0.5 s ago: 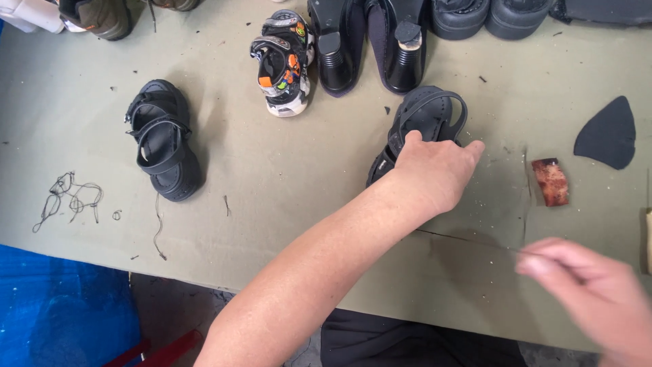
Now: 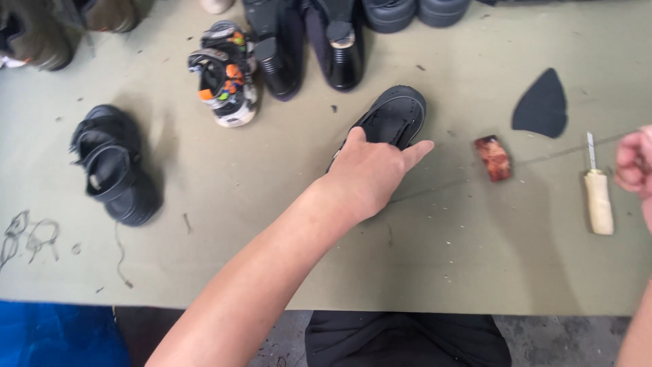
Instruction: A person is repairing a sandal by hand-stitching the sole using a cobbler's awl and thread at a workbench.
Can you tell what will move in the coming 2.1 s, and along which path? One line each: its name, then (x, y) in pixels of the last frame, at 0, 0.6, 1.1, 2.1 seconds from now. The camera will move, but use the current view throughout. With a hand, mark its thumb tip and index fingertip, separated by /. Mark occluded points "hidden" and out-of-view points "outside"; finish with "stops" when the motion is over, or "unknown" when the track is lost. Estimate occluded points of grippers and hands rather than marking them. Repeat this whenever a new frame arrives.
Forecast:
black strap sandal: (382, 133) (406, 144) (399, 143) (394, 140)
wooden-handled awl: (597, 189) (608, 186) (416, 256) (400, 245)
black stitching thread: (525, 163) (482, 178) stops
left hand: (358, 175)/(426, 145) (347, 191)/(374, 134) (352, 187)/(367, 142) (346, 207)/(352, 184)
right hand: (637, 136)/(628, 148) (603, 200)/(629, 174) (425, 277)/(413, 242) (408, 267)/(399, 234)

